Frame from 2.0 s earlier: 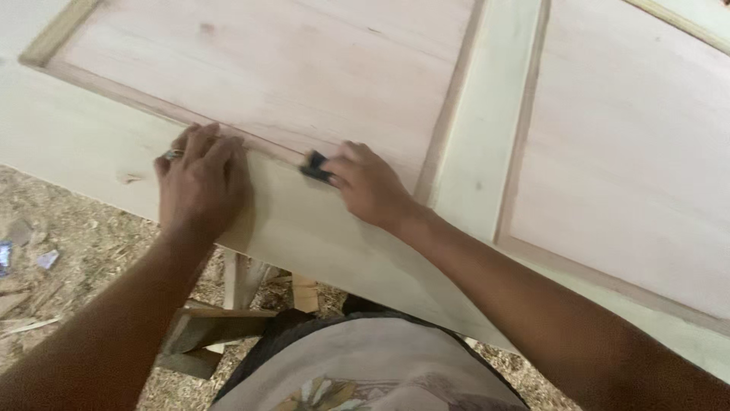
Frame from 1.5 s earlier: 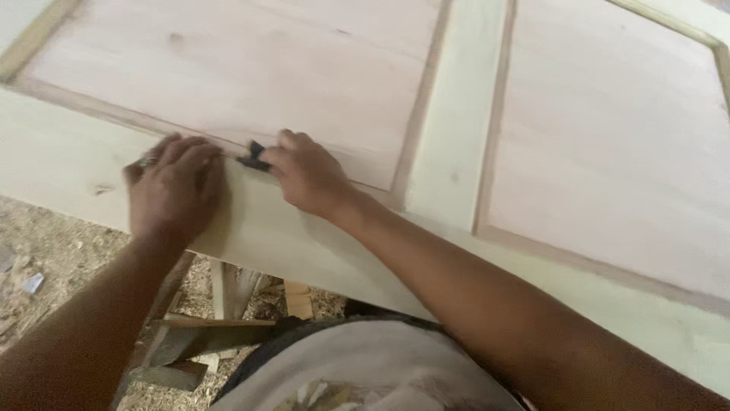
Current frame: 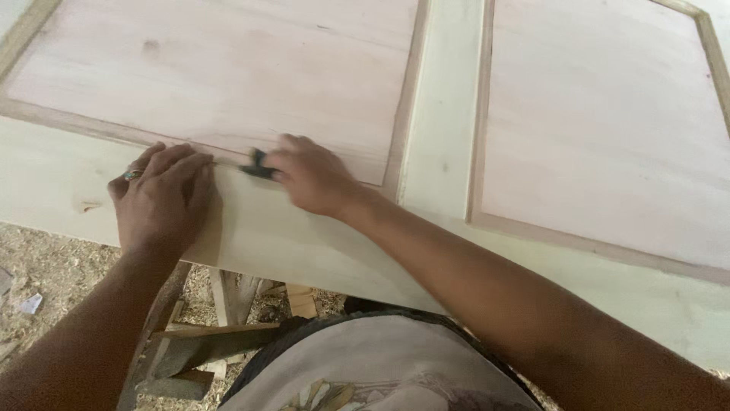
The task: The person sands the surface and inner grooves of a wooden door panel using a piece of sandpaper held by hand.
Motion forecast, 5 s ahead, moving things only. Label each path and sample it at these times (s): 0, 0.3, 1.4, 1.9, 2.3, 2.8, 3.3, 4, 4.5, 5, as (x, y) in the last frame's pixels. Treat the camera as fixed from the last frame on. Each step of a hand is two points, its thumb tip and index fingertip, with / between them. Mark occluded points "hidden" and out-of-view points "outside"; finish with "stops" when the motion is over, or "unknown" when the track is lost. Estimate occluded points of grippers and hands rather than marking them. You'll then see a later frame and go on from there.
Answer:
folded black sandpaper: (260, 166) (319, 180) (217, 153) (320, 177) (252, 165) (258, 165) (326, 180) (299, 172) (227, 157) (334, 183)
left hand: (208, 174)/(209, 164) (204, 175)/(204, 166) (203, 173)/(202, 159) (200, 168)/(200, 158) (208, 171)/(207, 162) (219, 177)/(209, 161) (222, 179)/(206, 164) (212, 183)/(209, 161) (196, 172)/(201, 155) (195, 175)/(200, 159)
right hand: (281, 179)/(271, 171) (331, 191)/(322, 183) (235, 162)/(220, 158) (336, 192)/(326, 184) (270, 178)/(259, 168) (276, 180)/(265, 172) (339, 195)/(332, 184) (316, 188)/(307, 176) (247, 170)/(237, 162) (350, 200)/(341, 190)

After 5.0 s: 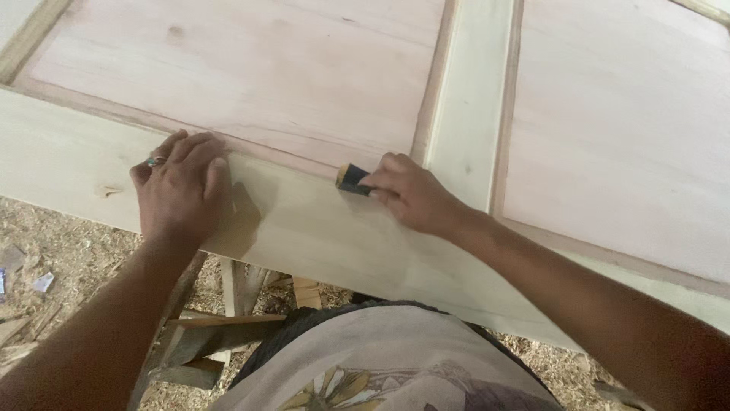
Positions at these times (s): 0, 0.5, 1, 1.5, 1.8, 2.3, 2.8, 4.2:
folded black sandpaper: (354, 179) (249, 151) (269, 153) (301, 164) (259, 152) (258, 151) (285, 159) (226, 149)
left hand: (214, 165)/(219, 149) (212, 161)/(218, 146) (209, 158)/(218, 145) (222, 163)/(230, 151) (221, 158)/(226, 149) (233, 160)/(238, 148) (242, 169)/(246, 159) (148, 159)/(152, 144)
right hand: (370, 197)/(361, 187) (268, 165)/(259, 160) (286, 170)/(276, 160) (316, 178)/(308, 170) (275, 166)/(269, 159) (277, 164)/(266, 156) (315, 175)/(297, 164) (255, 162)/(240, 160)

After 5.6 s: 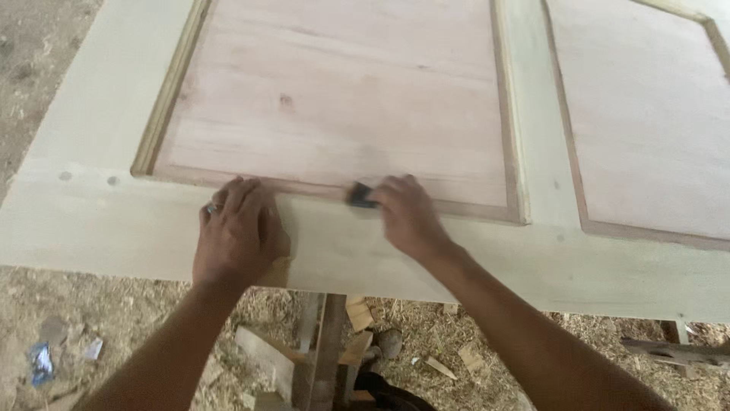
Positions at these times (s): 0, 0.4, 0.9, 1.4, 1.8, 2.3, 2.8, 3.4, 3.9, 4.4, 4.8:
folded black sandpaper: (362, 195) (278, 188) (282, 187) (356, 182) (272, 185) (361, 194) (241, 203) (220, 209) (228, 213) (322, 200) (234, 211)
left hand: (266, 214)/(261, 187) (272, 213)/(257, 188) (261, 219)/(260, 195) (260, 212)/(260, 189) (263, 212)/(256, 182) (267, 227)/(262, 196) (244, 221)/(225, 174) (220, 224)/(209, 199) (224, 233)/(224, 204) (226, 232)/(227, 209) (197, 217)/(210, 176)
right hand: (386, 201)/(374, 202) (302, 209)/(292, 199) (308, 196)/(295, 195) (372, 189)/(359, 184) (292, 201)/(288, 192) (380, 203)/(373, 200) (261, 217)/(258, 210) (253, 216)/(235, 208) (259, 220)/(248, 212) (334, 205)/(329, 203) (248, 212)/(247, 211)

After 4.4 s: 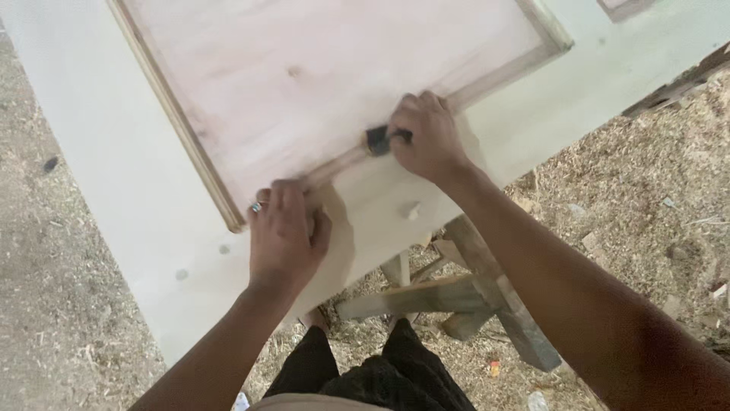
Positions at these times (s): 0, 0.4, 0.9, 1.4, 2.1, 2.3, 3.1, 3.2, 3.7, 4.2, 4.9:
folded black sandpaper: (381, 139) (305, 194) (295, 195) (396, 148) (441, 133) (326, 185) (307, 192) (307, 191) (311, 184) (297, 200) (290, 188)
left hand: (318, 216)/(303, 195) (302, 214)/(286, 168) (292, 213)/(280, 173) (278, 222)/(279, 179) (298, 227)/(290, 221) (298, 228)/(290, 220) (289, 206)/(271, 218) (277, 216)/(274, 234) (134, 163)/(110, 164) (115, 135)/(119, 147) (48, 193)/(110, 204)
right hand: (395, 137)/(389, 138) (320, 188)/(318, 188) (326, 196)/(325, 190) (410, 139)/(410, 141) (453, 139)/(450, 139) (346, 188)/(347, 184) (314, 205)/(320, 183) (316, 203)/(320, 185) (317, 189)/(323, 177) (306, 213)/(308, 193) (295, 185)/(299, 187)

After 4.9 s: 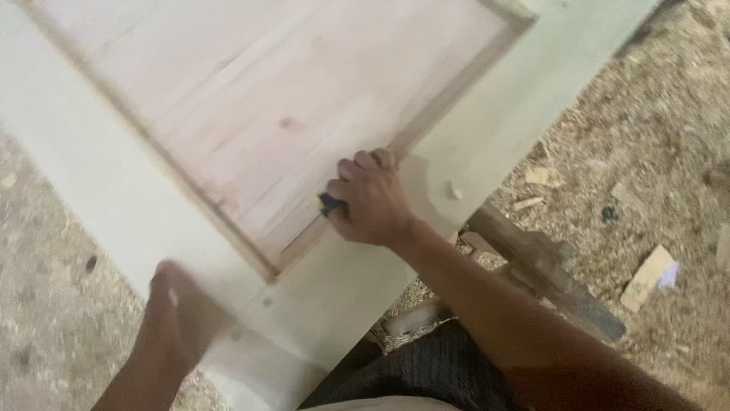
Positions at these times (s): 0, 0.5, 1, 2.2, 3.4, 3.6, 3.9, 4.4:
folded black sandpaper: (330, 204) (331, 214) (266, 254) (168, 140) (228, 139) (229, 147) (208, 154) (288, 162)
left hand: (150, 277)/(191, 273) (167, 302)/(192, 338) (80, 250)/(34, 283) (71, 136)/(110, 143) unknown
right hand: (333, 200)/(336, 201) (339, 207)/(340, 210) (272, 257)/(277, 258) (174, 154)/(177, 150) (231, 153)/(231, 147) (233, 158)/(231, 156) (215, 166)/(212, 158) (292, 167)/(289, 170)

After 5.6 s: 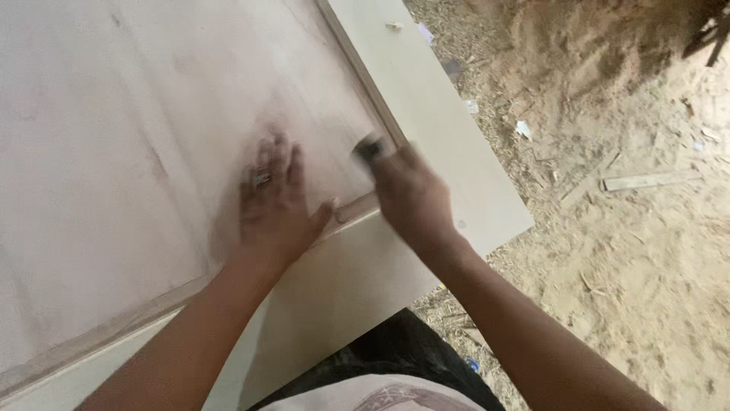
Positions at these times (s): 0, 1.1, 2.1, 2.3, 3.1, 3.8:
folded black sandpaper: (368, 151) (365, 111) (330, 32) (359, 115) (338, 58) (342, 67)
left hand: (334, 199)/(295, 137) (319, 178)/(283, 139) (288, 125)/(261, 88) (283, 127)/(251, 91) (282, 123)/(254, 87) (284, 118)/(249, 83)
right hand: (374, 168)/(374, 165) (377, 132)/(369, 111) (343, 52)/(334, 9) (376, 131)/(365, 108) (342, 75)/(339, 57) (358, 93)/(342, 55)

